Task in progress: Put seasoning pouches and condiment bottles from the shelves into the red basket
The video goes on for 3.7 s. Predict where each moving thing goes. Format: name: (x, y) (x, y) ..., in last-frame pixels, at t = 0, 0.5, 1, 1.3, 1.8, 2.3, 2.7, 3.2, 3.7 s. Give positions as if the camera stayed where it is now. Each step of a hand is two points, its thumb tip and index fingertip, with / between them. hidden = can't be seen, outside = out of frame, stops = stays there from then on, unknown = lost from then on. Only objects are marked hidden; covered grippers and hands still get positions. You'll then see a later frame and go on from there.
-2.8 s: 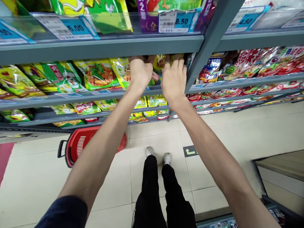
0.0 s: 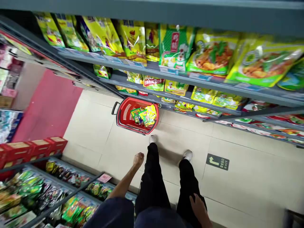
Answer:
yellow spouted chicken seasoning pouch: (151, 115) (147, 121) (141, 131) (136, 140) (153, 169) (153, 222) outside outside (194, 128)
right hand: (192, 199)/(192, 196) (165, 188)/(174, 188) (159, 180)/(166, 179) (141, 156)/(146, 150) (164, 202)/(162, 187) outside unknown

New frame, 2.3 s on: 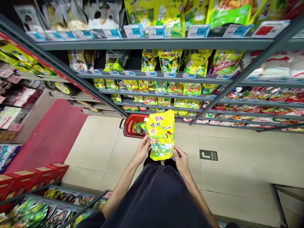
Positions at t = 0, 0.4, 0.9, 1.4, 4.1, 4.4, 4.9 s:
yellow spouted chicken seasoning pouch: (161, 134) (163, 146) (170, 134) (175, 117) (182, 125) (191, 129) (179, 126)
left hand: (153, 139)/(153, 139) (150, 150)/(148, 153) (157, 133)/(156, 135) (171, 119)/(173, 123) (179, 132)/(180, 128) (184, 137)/(186, 133) (177, 133)/(178, 129)
right hand: (173, 150)/(170, 146) (180, 158)/(175, 150) (182, 129)/(179, 125) (181, 119)/(179, 121) unknown

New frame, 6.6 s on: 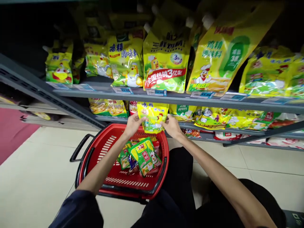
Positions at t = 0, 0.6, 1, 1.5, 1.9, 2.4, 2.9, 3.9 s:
yellow spouted chicken seasoning pouch: (153, 117) (155, 110) (154, 110) (158, 110) (156, 107) (156, 112) stops
left hand: (147, 119)/(145, 116) (149, 104)/(148, 101) (154, 120)/(147, 112) (156, 120)/(150, 112) (152, 119)/(152, 109) (148, 123)/(150, 118) (148, 121)/(150, 123) (148, 118)/(148, 119)
right hand: (160, 123)/(161, 119) (156, 115)/(165, 104) (158, 117)/(163, 108) (160, 118)/(166, 112) (157, 120)/(155, 109) (158, 125)/(157, 120) (157, 122)/(156, 123) (156, 120)/(157, 122)

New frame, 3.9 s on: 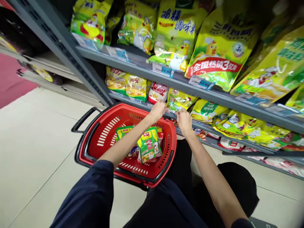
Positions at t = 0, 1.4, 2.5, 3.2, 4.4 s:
green and yellow chicken bouillon packet: (149, 145) (149, 146) (187, 157) (204, 169) (257, 175)
left hand: (167, 108)/(166, 109) (150, 147)/(142, 150) (186, 154)/(183, 157) (203, 165)/(197, 168) (281, 176)/(268, 178)
right hand: (177, 112)/(176, 114) (168, 158)/(167, 150) (207, 173)/(199, 165) (237, 192)/(226, 181) outside/(278, 184)

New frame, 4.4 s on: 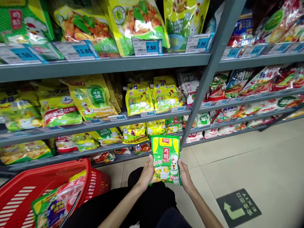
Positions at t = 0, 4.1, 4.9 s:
green and yellow chicken bouillon packet: (166, 160) (155, 164) (173, 130)
left hand: (154, 155)/(163, 159) (152, 177)/(153, 171) (169, 135)/(166, 137)
right hand: (179, 159)/(171, 159) (169, 166)/(168, 156) (179, 137)/(180, 129)

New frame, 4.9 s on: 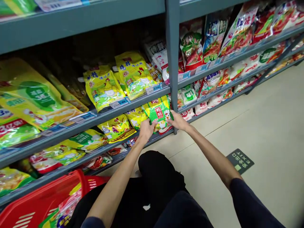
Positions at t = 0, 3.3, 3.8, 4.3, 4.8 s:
green and yellow chicken bouillon packet: (159, 114) (176, 141) stops
right hand: (167, 120)/(166, 111) (186, 146)/(185, 142) stops

